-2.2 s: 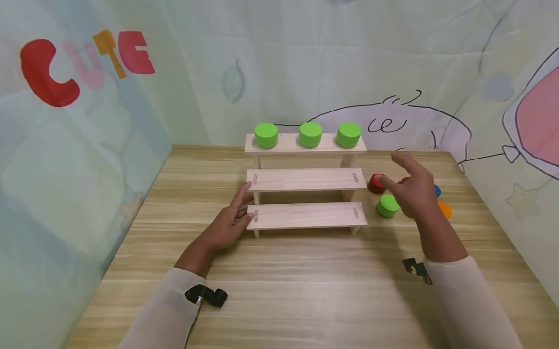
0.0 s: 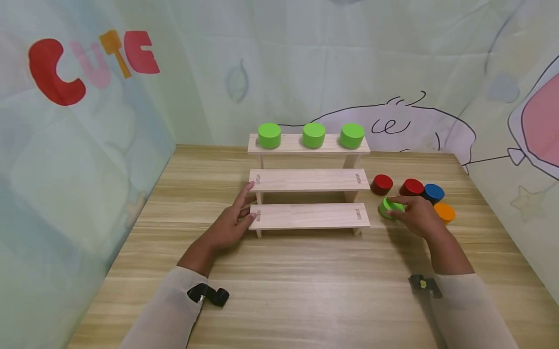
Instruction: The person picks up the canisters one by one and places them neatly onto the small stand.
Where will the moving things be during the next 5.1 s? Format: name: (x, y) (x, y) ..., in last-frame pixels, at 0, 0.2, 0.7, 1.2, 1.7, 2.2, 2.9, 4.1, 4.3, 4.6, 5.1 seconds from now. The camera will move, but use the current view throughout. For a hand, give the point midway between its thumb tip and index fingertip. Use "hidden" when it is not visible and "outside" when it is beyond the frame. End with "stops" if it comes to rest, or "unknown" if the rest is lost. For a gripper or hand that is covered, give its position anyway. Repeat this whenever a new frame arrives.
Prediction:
green round canister: (390, 207) (391, 207) (390, 208) (390, 202) (398, 184) (405, 177) (390, 167) (316, 142) (296, 151) (280, 163) (271, 172)
right hand: (374, 206) (375, 206) (374, 206) (374, 201) (384, 184) (393, 177) (377, 170) (305, 144) (285, 151) (267, 164) (256, 173)

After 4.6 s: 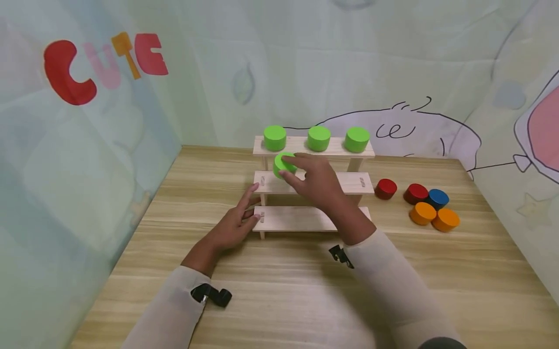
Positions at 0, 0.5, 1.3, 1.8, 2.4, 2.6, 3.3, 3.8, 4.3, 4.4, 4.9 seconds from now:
green round canister: (285, 165) (276, 174) stops
right hand: (272, 166) (261, 174) (259, 176) (265, 177) (291, 179) (302, 180) (346, 182) (373, 188) (393, 195) (396, 196) (404, 204)

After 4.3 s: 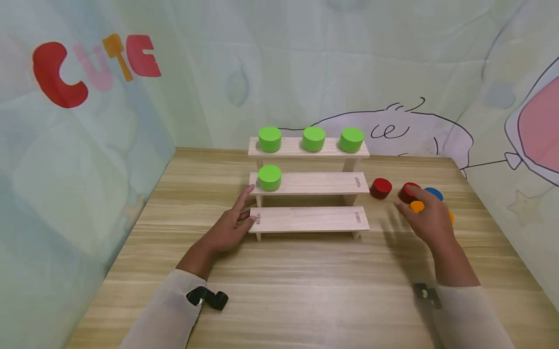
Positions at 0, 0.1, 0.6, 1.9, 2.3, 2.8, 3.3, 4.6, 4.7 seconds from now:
orange round canister: (418, 208) (418, 208) (417, 212) (417, 212) (417, 208) (424, 189) (414, 183) (330, 166) (327, 165)
right hand: (388, 194) (391, 195) (399, 204) (402, 211) (401, 207) (407, 187) (397, 183) (315, 168) (312, 168)

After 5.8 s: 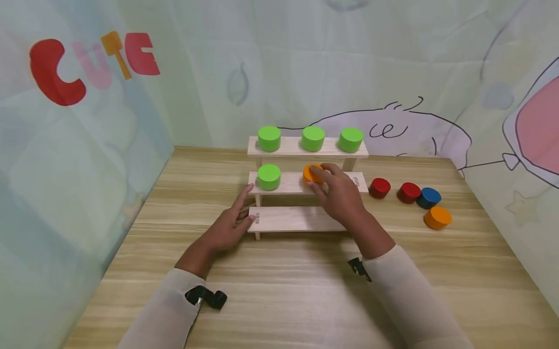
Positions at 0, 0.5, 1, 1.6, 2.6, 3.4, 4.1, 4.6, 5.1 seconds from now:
right hand: (298, 176) (298, 177) (302, 175) (335, 174) (383, 187) (417, 193) (424, 206) (421, 214) (423, 217)

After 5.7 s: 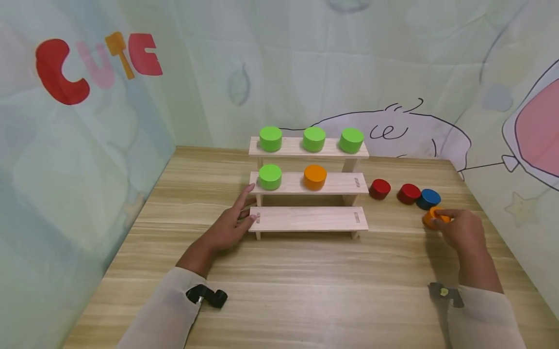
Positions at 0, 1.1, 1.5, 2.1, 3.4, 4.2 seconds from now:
orange round canister: (435, 217) (442, 192) (436, 186) (396, 180) (353, 176) (352, 178)
right hand: (424, 217) (427, 188) (420, 184) (383, 181) (340, 176) (339, 176)

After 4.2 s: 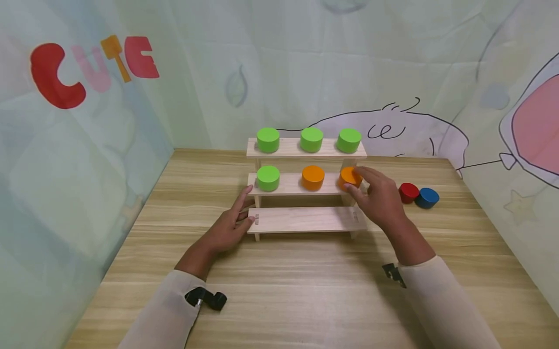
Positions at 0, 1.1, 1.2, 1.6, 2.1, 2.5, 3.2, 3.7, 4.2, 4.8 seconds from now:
red round canister: (377, 189) (377, 189) (377, 189) (377, 189) (377, 189) (378, 188) (378, 188) (379, 185) (379, 181) (384, 171)
right hand: (337, 176) (377, 162) (377, 162) (371, 168) (364, 178) (363, 183) (364, 189) (364, 185) (363, 182) (368, 170)

